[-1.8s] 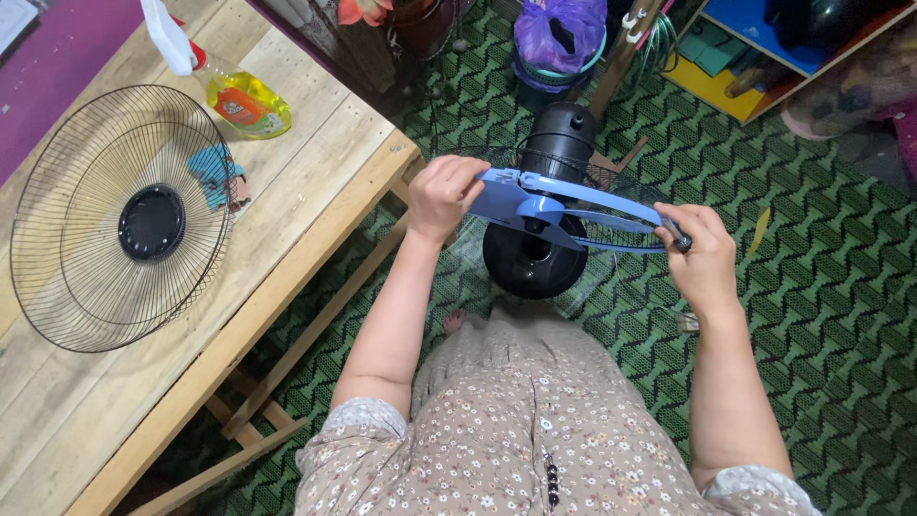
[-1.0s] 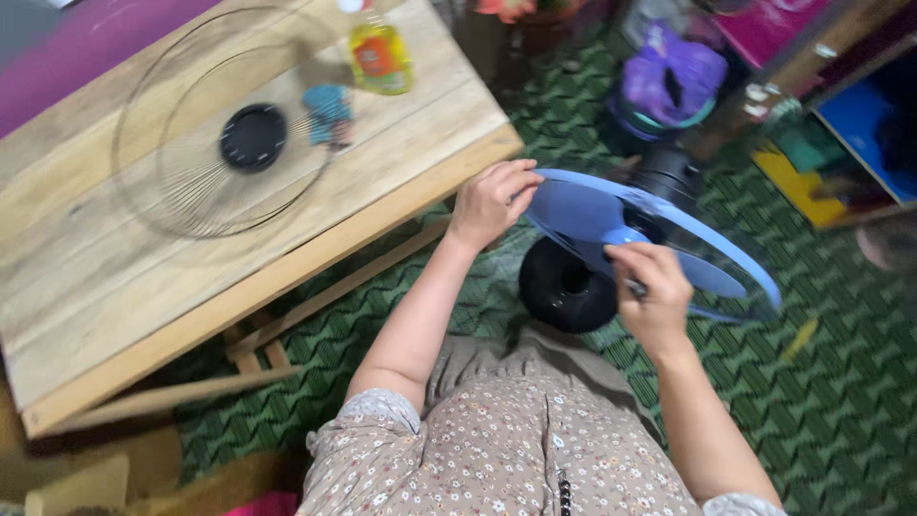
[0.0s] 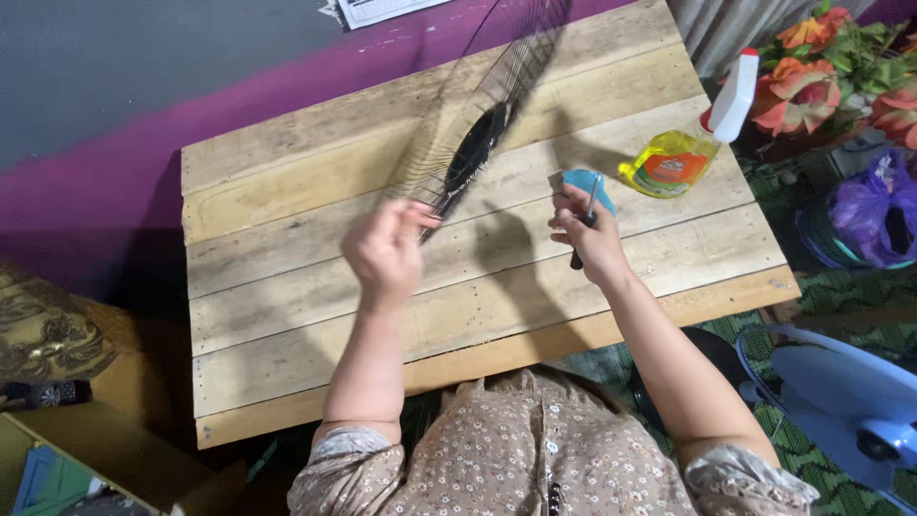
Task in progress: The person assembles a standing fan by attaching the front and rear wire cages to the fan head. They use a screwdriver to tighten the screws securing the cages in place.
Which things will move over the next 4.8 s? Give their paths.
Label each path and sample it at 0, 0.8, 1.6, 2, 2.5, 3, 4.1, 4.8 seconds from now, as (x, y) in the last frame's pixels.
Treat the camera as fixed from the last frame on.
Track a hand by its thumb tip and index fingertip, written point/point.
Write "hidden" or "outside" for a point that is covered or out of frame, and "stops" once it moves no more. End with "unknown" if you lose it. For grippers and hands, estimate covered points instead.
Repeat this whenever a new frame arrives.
black wire front fan cage: (480, 136) (521, 196) outside outside outside (871, 515) (875, 481) (876, 483)
black-handled screwdriver: (586, 226) (726, 253) outside outside outside outside outside outside
left hand: (414, 204)/(422, 207) (270, 205)/(299, 220) (769, 312)/(749, 334) outside outside (746, 397)/(744, 349) (765, 383)/(744, 361) (757, 387)/(738, 363)
right hand: (564, 214)/(565, 189) (713, 218)/(739, 190) outside outside outside outside outside outside

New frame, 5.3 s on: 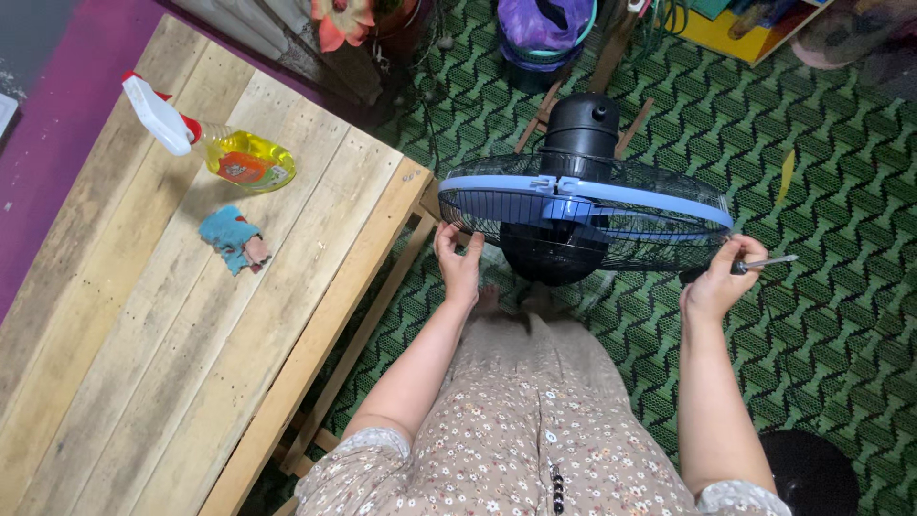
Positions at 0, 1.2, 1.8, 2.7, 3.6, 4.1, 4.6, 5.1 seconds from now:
black wire front fan cage: (580, 234) (584, 237) (573, 236) (575, 259) (582, 244) (588, 239) (596, 245) (600, 246)
black-handled screwdriver: (741, 267) (736, 267) (688, 284) (715, 297) (725, 269) (717, 262) (731, 269) (725, 268)
left hand: (481, 234)/(462, 224) (482, 235)/(463, 226) (480, 241)/(459, 233) (490, 273)/(466, 264) (495, 258)/(473, 241) (498, 262)/(462, 235) (455, 232)/(445, 201) (462, 223)/(457, 214)
right hand: (736, 239)/(737, 239) (728, 241)/(737, 224) (661, 265)/(665, 251) (671, 284)/(687, 274) (690, 252)/(710, 262) (687, 246)/(709, 253) (707, 248)/(729, 256) (701, 248)/(719, 260)

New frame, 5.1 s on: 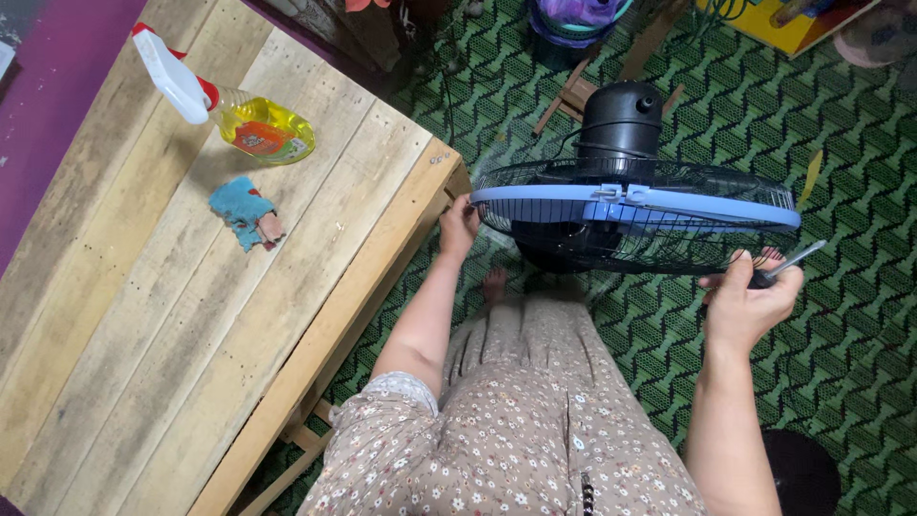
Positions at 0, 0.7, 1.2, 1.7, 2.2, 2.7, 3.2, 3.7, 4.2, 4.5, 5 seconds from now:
black-handled screwdriver: (768, 275) (770, 269) (769, 266) (781, 267) (788, 262) (777, 263) (773, 261) (777, 260) (774, 259) (771, 260) (767, 253)
left hand: (481, 206)/(478, 196) (486, 211)/(483, 194) (461, 190)/(475, 192) (492, 215)/(482, 198) (492, 213)/(487, 198) (465, 203)/(483, 197) (484, 218)/(486, 209) (516, 202)/(520, 190) (479, 186)/(504, 177) (499, 234)/(488, 223) (541, 265)/(523, 239)
right hand: (743, 252)/(761, 266) (740, 249)/(763, 257) (742, 244)/(759, 256) (758, 246)/(774, 254) (760, 245)/(779, 254) (751, 239)/(769, 251) (751, 236)/(766, 251) (755, 237)/(770, 247) (753, 233)/(770, 242) (752, 235)/(769, 245) (744, 225)/(763, 238)

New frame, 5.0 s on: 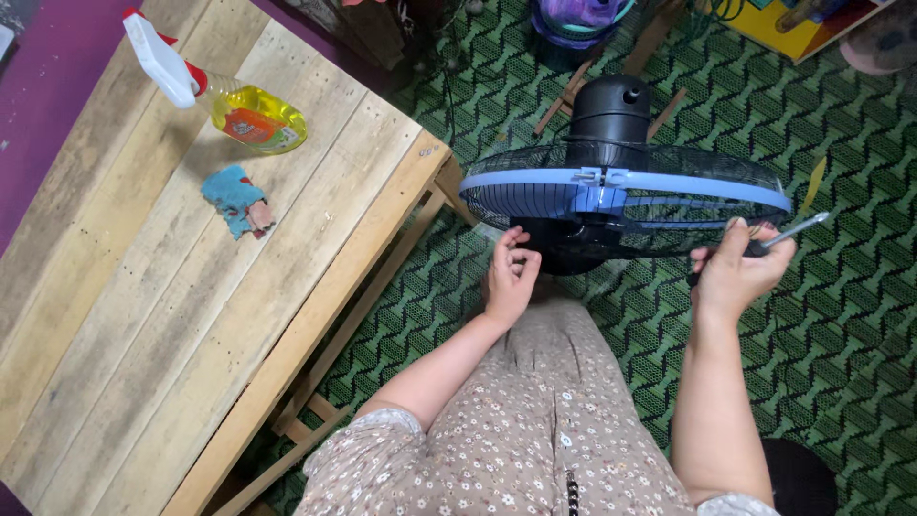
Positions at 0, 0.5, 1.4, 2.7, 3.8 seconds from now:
black wire front fan cage: (619, 225) (619, 230) (630, 221) (616, 226) (602, 235)
black-handled screwdriver: (761, 247) (756, 246) (760, 236) (789, 231) (755, 265)
left hand: (535, 257)/(518, 231) (568, 266)/(545, 215) (576, 216)/(586, 199) (541, 227)/(545, 217) (535, 234)/(541, 234)
right hand: (738, 219)/(757, 232) (733, 221)/(752, 233) (739, 220)/(759, 225) (742, 245)/(763, 206) (733, 255)/(738, 247)

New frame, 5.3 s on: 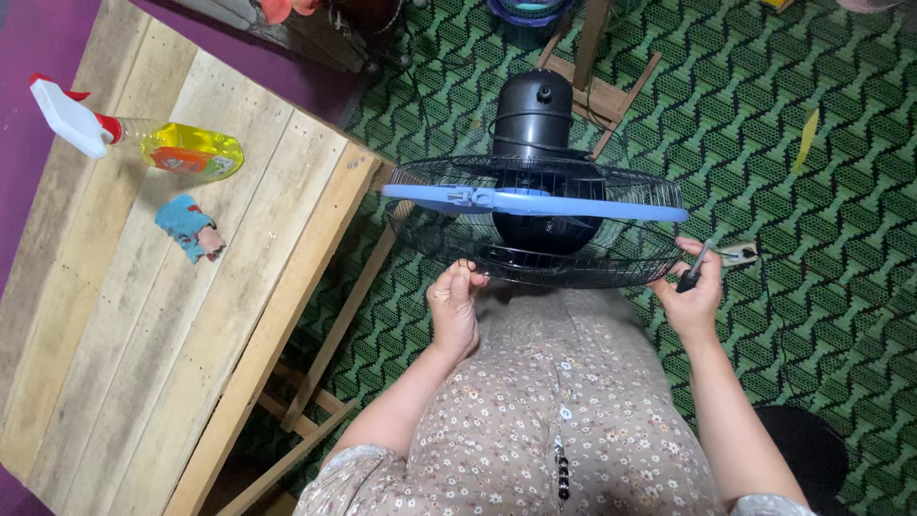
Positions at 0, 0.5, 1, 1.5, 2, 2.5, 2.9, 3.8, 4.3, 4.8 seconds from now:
black wire front fan cage: (530, 252) (533, 251) (533, 247) (530, 237) (531, 240) (505, 242) (491, 242) (494, 238) stops
black-handled screwdriver: (692, 271) (691, 269) (692, 264) (695, 252) (703, 255) (519, 216) (476, 194) (473, 179) (477, 171) (486, 164)
black standing fan with blue blades and rim: (530, 183) (532, 184) (532, 187) (528, 187) (530, 187) (506, 189) (492, 191) stops
left hand: (464, 269)/(472, 265) (462, 268)/(470, 263) (462, 264)/(471, 258) (460, 250)/(469, 242) (463, 244)/(471, 236) (471, 240)/(481, 232) (478, 238)/(485, 229) (482, 228)/(492, 220) (487, 226)/(497, 216) (490, 225)/(499, 216)
right hand: (649, 275)/(686, 245) (648, 272)/(684, 241) (647, 266)/(684, 237) (649, 256)/(692, 223) (662, 251)/(706, 217) (492, 234)/(503, 196) (467, 230)/(480, 187) (466, 205)/(493, 187) (473, 196)/(494, 177) (480, 188)/(503, 180)

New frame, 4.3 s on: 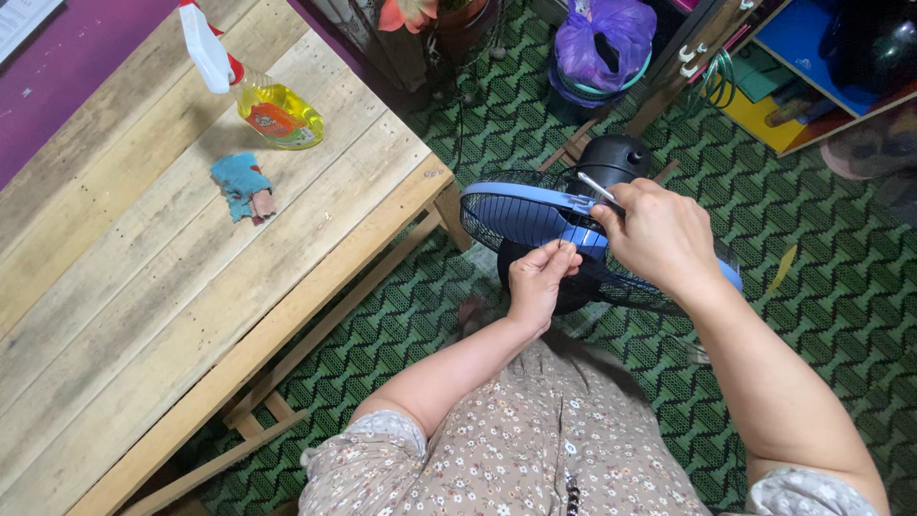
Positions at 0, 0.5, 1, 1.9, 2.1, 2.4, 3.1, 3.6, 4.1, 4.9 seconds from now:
black wire front fan cage: (585, 258) (589, 259) (586, 257) (590, 257) (583, 256) (598, 262) (599, 267) stops
black-handled screwdriver: (602, 192) (610, 189) (589, 196) (613, 209) (690, 238) (735, 292) (728, 301) (726, 309) stops
black standing fan with blue blades and rim: (592, 218) (595, 216) (593, 217) (596, 216) (598, 212) (610, 215) (611, 222) (599, 224) stops
left hand: (567, 249)/(575, 243) (570, 248)/(577, 243) (570, 248)/(577, 243) (570, 243)/(576, 236) (562, 238)/(569, 233) (555, 246)/(558, 240) (565, 269)/(562, 244) (517, 257)/(513, 254) (480, 251)/(476, 190) (487, 261)/(468, 199)
right hand: (595, 212)/(611, 201) (601, 207)/(618, 207) (583, 212)/(613, 211) (592, 223)/(613, 188) (651, 262)/(683, 210) (682, 311)/(735, 246) (676, 313)/(740, 252) (673, 315)/(740, 261) (674, 316)/(742, 267) (681, 317)/(748, 265)

